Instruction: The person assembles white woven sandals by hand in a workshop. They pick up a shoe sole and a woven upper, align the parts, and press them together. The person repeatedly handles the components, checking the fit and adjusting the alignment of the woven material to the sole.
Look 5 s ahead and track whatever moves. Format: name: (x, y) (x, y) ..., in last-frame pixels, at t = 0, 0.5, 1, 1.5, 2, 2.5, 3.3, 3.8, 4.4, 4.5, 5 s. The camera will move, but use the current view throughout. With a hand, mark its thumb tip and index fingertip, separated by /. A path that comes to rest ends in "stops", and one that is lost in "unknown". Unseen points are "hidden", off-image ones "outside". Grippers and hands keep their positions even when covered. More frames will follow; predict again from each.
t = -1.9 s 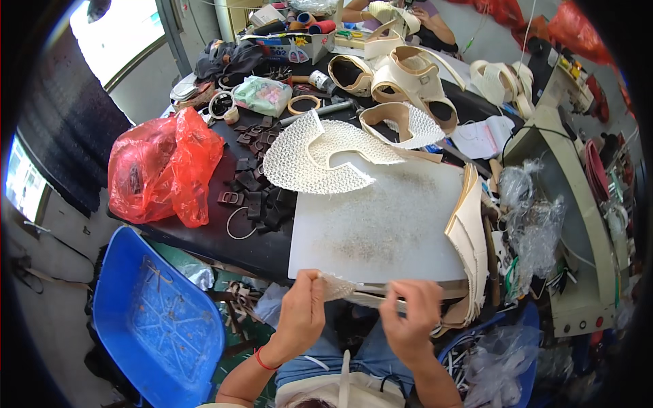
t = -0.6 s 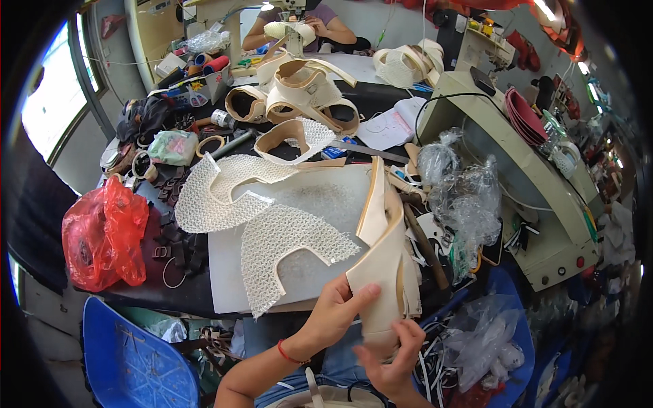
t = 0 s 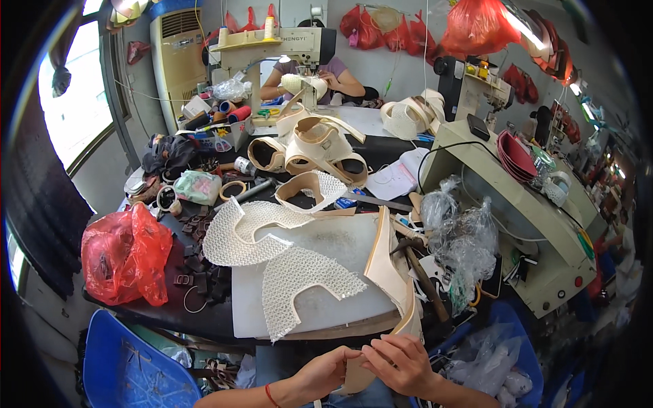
white woven sandal upper: (294, 267) (294, 267) (294, 267) (294, 267) (294, 267) (294, 267) (294, 267) (296, 270) (293, 272) (297, 274) (288, 303)
cream leather sandal strap with buckle: (383, 352) (362, 388) (384, 380) (393, 366) (373, 360) (382, 339) (386, 351) (515, 380) outside (506, 387) (364, 354)
left hand: (353, 351)/(370, 357) (373, 366)/(380, 375) (381, 364)/(388, 370) (381, 367)/(386, 353) (361, 372)/(364, 362) (240, 326)/(258, 333) (270, 323)/(285, 322) (270, 318)/(281, 315) (270, 321)/(284, 317) (280, 330)/(291, 322) (311, 362)/(317, 350)
right hand: (368, 365)/(368, 350) (376, 387)/(372, 381) (372, 397)/(374, 389) (387, 382)/(388, 373) (394, 364)/(384, 352) (360, 355)/(358, 354) (361, 376)/(364, 363) (512, 380)/(512, 380) (509, 390)/(510, 389) (515, 381)/(518, 375) (357, 362)/(362, 344)

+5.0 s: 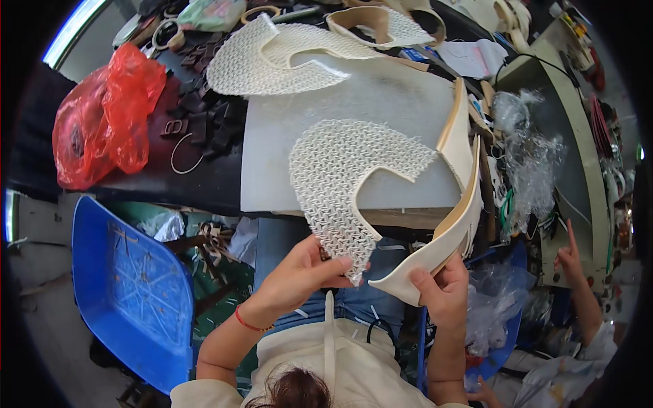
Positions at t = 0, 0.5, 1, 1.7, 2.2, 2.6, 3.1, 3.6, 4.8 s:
white woven sandal upper: (332, 161) (340, 142) (325, 155) (325, 160) (308, 170) (311, 177) (316, 154) (340, 130) (536, 208)
cream leather sandal strap with buckle: (428, 263) (430, 240) (407, 260) (385, 244) (378, 244) (380, 246) (343, 212) (360, 249) (517, 256)
left hand: (351, 258)/(357, 237) (329, 251)/(336, 231) (336, 260)/(348, 243) (343, 271)/(349, 249) (350, 277)/(352, 251) (353, 277)/(353, 252) (342, 276)/(338, 257) (322, 228)/(324, 222) (496, 286)/(526, 287)
right hand: (415, 271)/(424, 245) (410, 255)/(419, 234) (390, 274)/(405, 233) (368, 259)/(382, 228) (373, 249)/(395, 224) (369, 263)/(362, 244) (360, 232)/(379, 231) (401, 311)/(405, 298) (506, 262)/(494, 260)

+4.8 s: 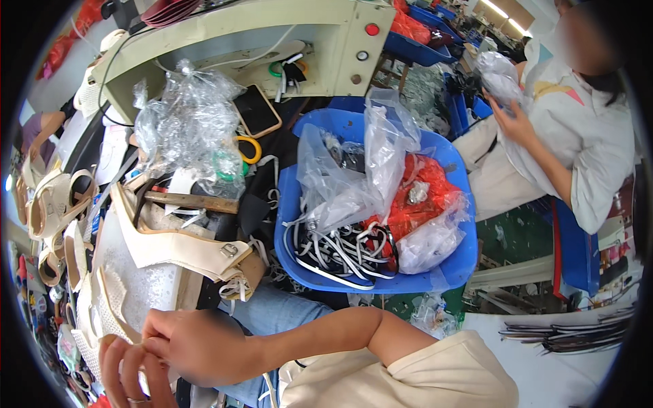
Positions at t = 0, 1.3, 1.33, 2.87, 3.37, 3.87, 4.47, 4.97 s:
white woven sandal upper: (105, 318) (112, 357) (108, 355) (120, 318) (140, 325) (147, 359) (161, 349) (164, 356)
cream leather sandal strap with buckle: (138, 342) (153, 318) (150, 319) (197, 341) (203, 358) (219, 380) (194, 355) (191, 356)
left hand: (156, 370)/(148, 356) (168, 377)/(166, 371) (162, 374)/(158, 367) (147, 355)/(146, 343) (132, 406)/(111, 388) outside/(181, 406) (157, 377)/(167, 366) (166, 383)/(160, 364)
right hand: (148, 344)/(155, 341) (135, 291)/(140, 310) (134, 291)/(137, 304) (182, 304)/(177, 307) (163, 315)/(158, 315) (197, 380)/(182, 384) (182, 349)/(163, 332) (179, 351)/(155, 328)

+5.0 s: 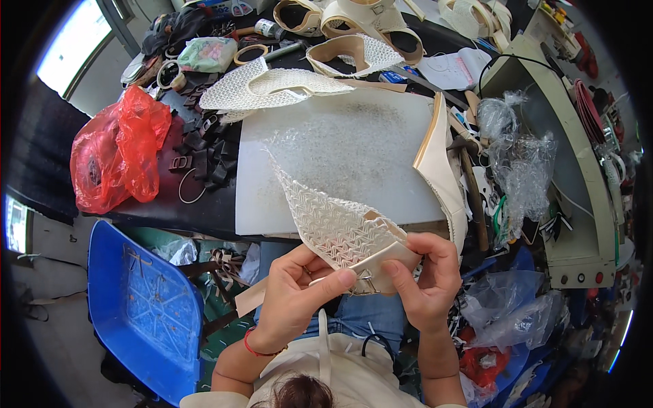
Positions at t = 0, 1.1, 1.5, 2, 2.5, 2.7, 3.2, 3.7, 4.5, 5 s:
white woven sandal upper: (332, 224) (380, 175) (360, 181) (367, 187) outside outside outside stops
cream leather sandal strap with buckle: (372, 273) (337, 263) (336, 260) (330, 257) outside outside (357, 14) stops
white woven sandal upper: (231, 89) (231, 89) (231, 89) (231, 89) (231, 89) (231, 89) (237, 88) (231, 91) (316, 244) (335, 275)
left hand: (347, 266)/(351, 239) (325, 298)/(312, 247) (348, 300)/(342, 270) (328, 281)/(328, 257) (366, 12)/(361, 5) outside (258, 89)/(273, 77) (269, 132)/(284, 98) (341, 225)/(347, 207) (362, 241)/(361, 241)
right hand: (387, 265)/(411, 233) (363, 290)/(361, 261) (364, 292)/(363, 271) (355, 298)/(359, 286) (386, 253)/(387, 237) (376, 253)/(376, 243) (366, 260)/(366, 248) (344, 291)/(344, 278) (383, 239)/(399, 215) (381, 238)/(382, 227)

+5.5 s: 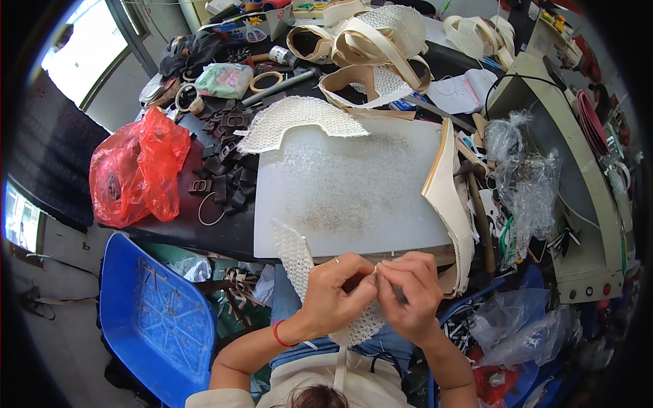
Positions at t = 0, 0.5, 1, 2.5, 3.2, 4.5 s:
white woven sandal upper: (342, 311) (359, 279) (325, 275) (300, 289) (302, 273) (334, 164)
left hand: (369, 276)/(369, 272) (363, 252)/(358, 230) (288, 246)/(287, 236) (294, 272)/(294, 273) (302, 275)/(303, 271) (356, 243)/(374, 220)
right hand: (383, 275)/(382, 267) (388, 299)/(392, 279) (358, 225)/(365, 198) (311, 269)/(302, 263) (314, 270)/(308, 262) (451, 233)/(471, 210)

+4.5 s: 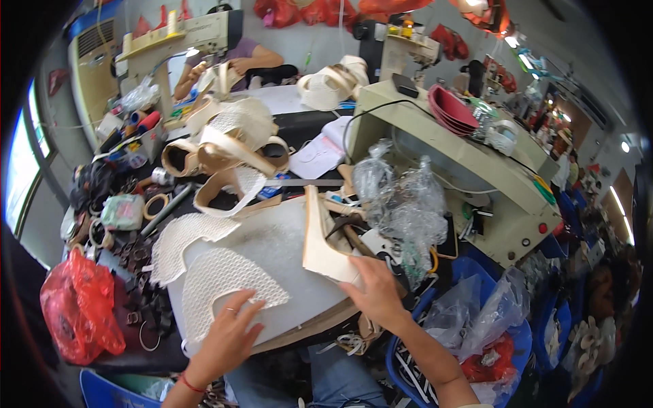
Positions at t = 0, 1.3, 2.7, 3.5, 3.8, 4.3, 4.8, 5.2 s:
cream leather sandal strap with buckle: (332, 261) (348, 360) (371, 358) (331, 371) (351, 379) (324, 372) (303, 374) (285, 371)
left hand: (262, 331)/(265, 308) (317, 370)/(333, 364) (335, 367)/(335, 364) (311, 393)/(308, 382) (323, 388)/(329, 374) (186, 320)/(173, 312) (211, 361)/(193, 346) (238, 371)/(228, 366)
right hand: (343, 286)/(352, 258) (329, 375)/(323, 359) (367, 363)/(367, 350) (374, 374)/(369, 368) (400, 374)/(332, 349) (337, 372)/(342, 356) (318, 377)/(313, 365) (298, 374)/(296, 366)

